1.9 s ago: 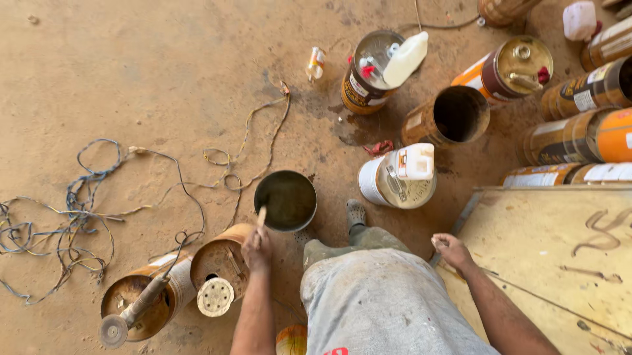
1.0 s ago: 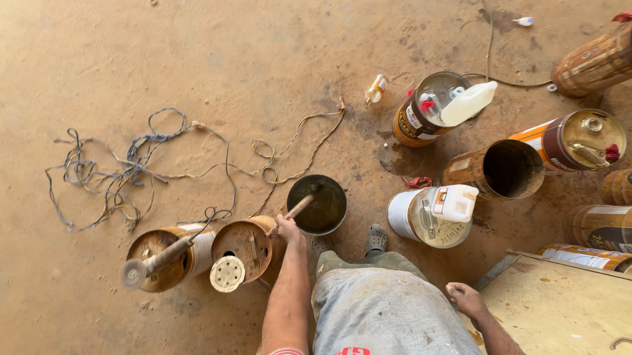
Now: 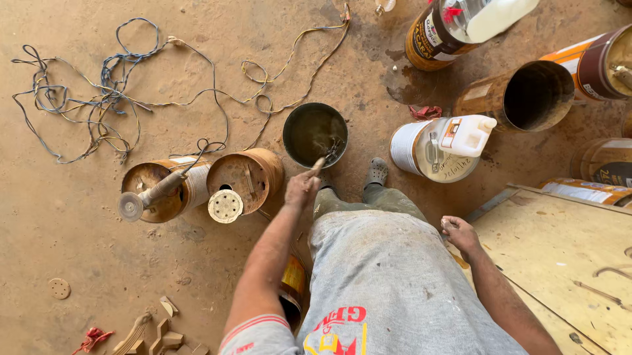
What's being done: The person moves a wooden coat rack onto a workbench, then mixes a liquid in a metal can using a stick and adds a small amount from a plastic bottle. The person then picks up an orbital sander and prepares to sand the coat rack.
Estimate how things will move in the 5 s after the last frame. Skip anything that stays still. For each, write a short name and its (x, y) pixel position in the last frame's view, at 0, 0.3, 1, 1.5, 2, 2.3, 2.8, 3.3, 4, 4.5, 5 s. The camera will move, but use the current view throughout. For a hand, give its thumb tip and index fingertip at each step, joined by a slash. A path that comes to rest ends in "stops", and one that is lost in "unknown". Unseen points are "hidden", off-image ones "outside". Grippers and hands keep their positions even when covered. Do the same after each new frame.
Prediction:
long wooden stirring stick: (318, 166) (292, 144) (263, 162) (242, 217) (253, 252) (240, 238) (249, 187) (232, 192) (232, 192) (232, 192) hidden
left hand: (314, 172)/(316, 165) (299, 155)/(299, 150) (247, 169)/(251, 168) (196, 270)/(204, 268) (241, 349)/(244, 343) (245, 300)/(247, 294) (272, 265)/(277, 263) (269, 223)/(271, 224) (334, 139)/(327, 137) (315, 68)/(307, 75) outside
right hand: (441, 218)/(441, 217) (443, 221)/(442, 221) (433, 215)/(432, 216) (418, 179)/(417, 180) (396, 164)/(398, 162) (399, 176)/(401, 175) (418, 195)/(421, 189) (409, 198)/(412, 194) (460, 170)/(457, 170) (443, 50)/(441, 53) outside

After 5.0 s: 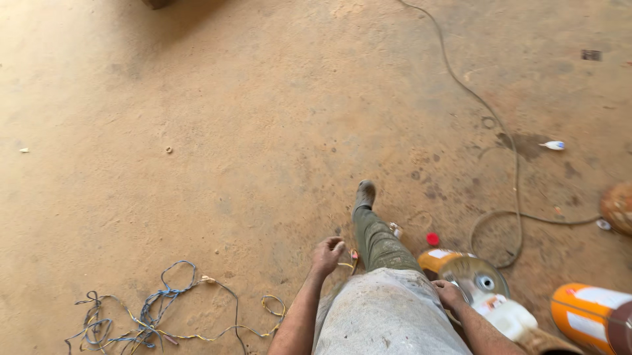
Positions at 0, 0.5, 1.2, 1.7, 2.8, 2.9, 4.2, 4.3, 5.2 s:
left hand: (342, 233)/(339, 230) (310, 162)/(306, 167) (335, 47)/(329, 54) outside outside outside outside outside outside
right hand: (424, 277)/(422, 280) (422, 127)/(421, 131) (438, 62)/(438, 71) (458, 34)/(457, 45) outside outside outside outside outside

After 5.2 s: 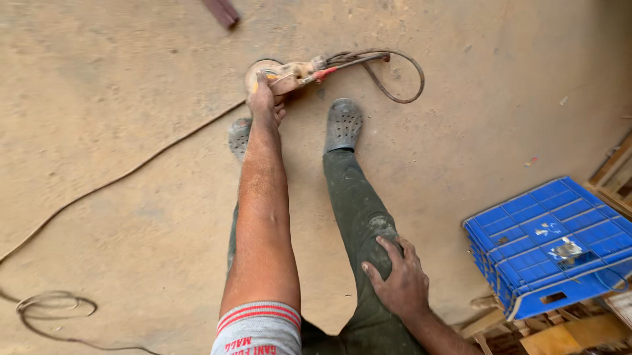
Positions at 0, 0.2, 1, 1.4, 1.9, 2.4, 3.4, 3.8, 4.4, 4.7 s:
orange pneumatic orbital sander: (276, 79) (270, 93) outside outside outside outside outside outside outside outside
long air hose with red connector: (118, 178) (118, 178) outside outside outside outside outside outside outside outside
left hand: (257, 69)/(265, 90) (266, 80)/(251, 107) outside outside outside outside outside outside outside outside
right hand: (364, 266)/(380, 235) (364, 270)/(380, 240) outside outside outside outside outside outside outside outside

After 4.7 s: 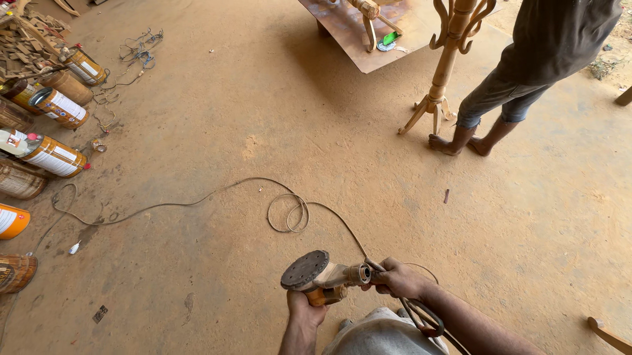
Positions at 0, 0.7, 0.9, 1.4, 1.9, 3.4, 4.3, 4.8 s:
orange pneumatic orbital sander: (318, 279) (322, 269) (328, 273) (341, 282) (319, 318) (331, 289) (312, 305) (310, 284)
left hand: (303, 282)/(314, 274) (326, 281)/(300, 267) (325, 278)/(307, 270) (347, 300)/(319, 264) (305, 295)/(325, 293) (337, 306)/(314, 268) (299, 295)/(307, 277) (290, 290)/(301, 279)
right hand: (370, 278)/(371, 289) (377, 285)/(374, 291) (382, 294)/(379, 292) (381, 297)/(384, 296) (386, 294)/(381, 292) (372, 300)/(368, 294) (374, 287)/(374, 291) (356, 297)/(355, 292)

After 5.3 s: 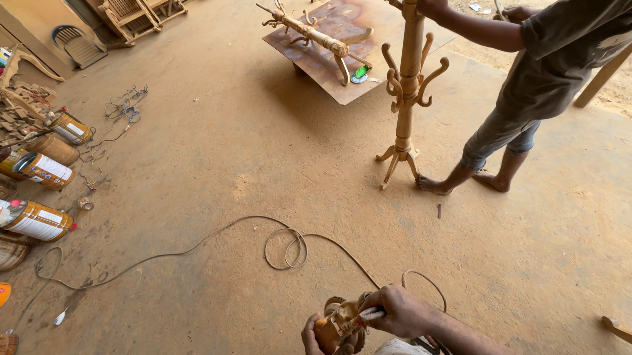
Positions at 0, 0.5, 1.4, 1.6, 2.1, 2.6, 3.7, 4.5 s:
orange pneumatic orbital sander: (338, 323) (336, 336) (315, 324) (316, 316) (313, 316) (296, 325) (266, 194) (256, 113)
long air hose with red connector: (307, 235) (309, 234) (301, 234) (295, 235) (280, 242) (279, 226) (323, 174) (306, 121)
left hand: (343, 334)/(314, 311) (324, 321)/(326, 307) (296, 333)/(304, 321) (302, 326)/(300, 321) (332, 335)/(299, 311) (292, 310)/(297, 301) (256, 203)/(266, 197) (243, 122)/(252, 120)
right hand: (364, 324)/(363, 320) (369, 315)/(363, 311) (364, 329)/(363, 328) (357, 334)/(350, 329) (343, 335)/(332, 329) (337, 301)/(327, 291) (300, 164)/(299, 169) (284, 107)/(282, 109)

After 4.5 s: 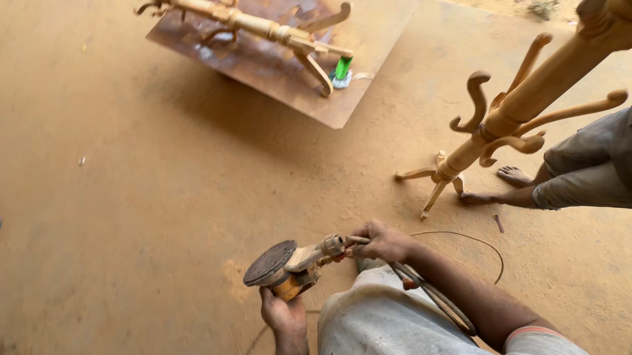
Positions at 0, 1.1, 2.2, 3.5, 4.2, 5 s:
orange pneumatic orbital sander: (286, 268) outside outside outside outside outside
long air hose with red connector: (430, 291) (417, 116) (428, 70) (433, 100) (403, 69) (435, 5)
left hand: (261, 284)/(268, 265) (309, 87)/(311, 72) outside (354, 20)/(338, 6) (407, 29)/(408, 44) (418, 42)/(410, 43)
right hand: (350, 256)/(343, 255) (327, 88)/(328, 88) (450, 56)/(460, 57) (434, 90)/(433, 102) (384, 61)/(381, 69) outside/(385, 10)

